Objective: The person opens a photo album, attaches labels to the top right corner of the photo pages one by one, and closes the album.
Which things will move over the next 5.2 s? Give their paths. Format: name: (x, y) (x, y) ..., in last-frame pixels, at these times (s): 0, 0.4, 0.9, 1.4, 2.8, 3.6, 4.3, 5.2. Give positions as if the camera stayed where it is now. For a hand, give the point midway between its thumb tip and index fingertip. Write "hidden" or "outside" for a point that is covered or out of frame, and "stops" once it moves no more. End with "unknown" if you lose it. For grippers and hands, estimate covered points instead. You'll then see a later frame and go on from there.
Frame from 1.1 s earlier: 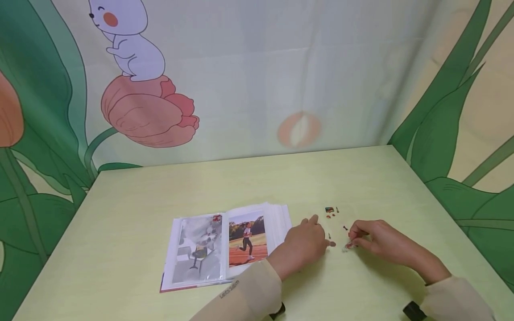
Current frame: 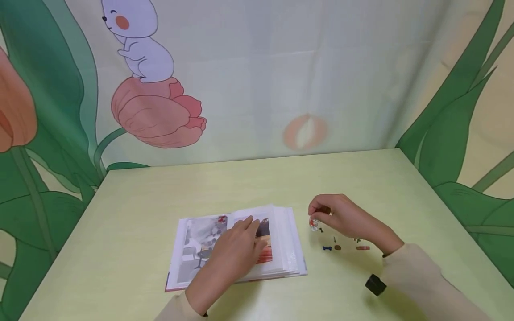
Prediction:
small red and white sticker: (313, 224) (285, 216) (276, 213) (270, 212) (266, 216) stops
left hand: (255, 223) (254, 228) (256, 233) stops
right hand: (300, 212) (280, 206) (267, 202) (259, 202) (255, 205) (255, 206) (256, 204) (257, 220)

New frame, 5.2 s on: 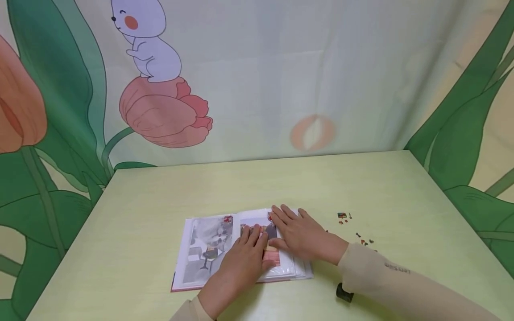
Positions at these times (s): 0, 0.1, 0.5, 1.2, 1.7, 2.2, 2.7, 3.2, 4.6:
right hand: (263, 220) (262, 220) (260, 224) (263, 218) (267, 223) (268, 219) (267, 219) (267, 219) (284, 207)

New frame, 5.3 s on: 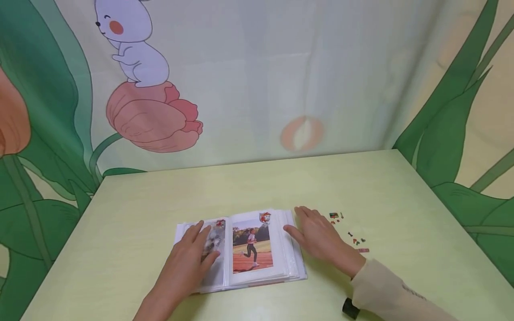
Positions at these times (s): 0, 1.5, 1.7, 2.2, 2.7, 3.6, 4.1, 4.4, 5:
white and pink photo album: (232, 252) (232, 252) (232, 252) (232, 252) (232, 252) (231, 252) (236, 251) (241, 251) (254, 250)
left hand: (214, 230) (187, 237) (185, 231) (187, 223) (189, 223) (183, 212) (187, 204) (194, 207) (224, 212)
right hand: (282, 210) (271, 223) (271, 225) (271, 226) (270, 225) (270, 225) (273, 224) stops

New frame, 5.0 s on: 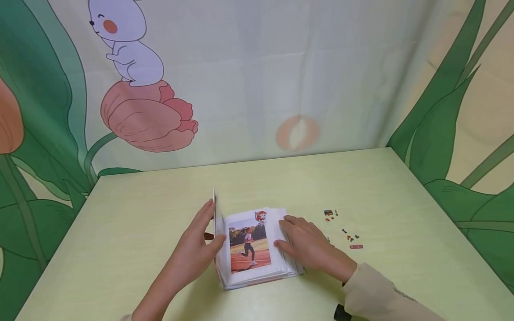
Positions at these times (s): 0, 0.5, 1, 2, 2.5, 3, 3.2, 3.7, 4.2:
left hand: (219, 211) (252, 218) (259, 232) (260, 241) stops

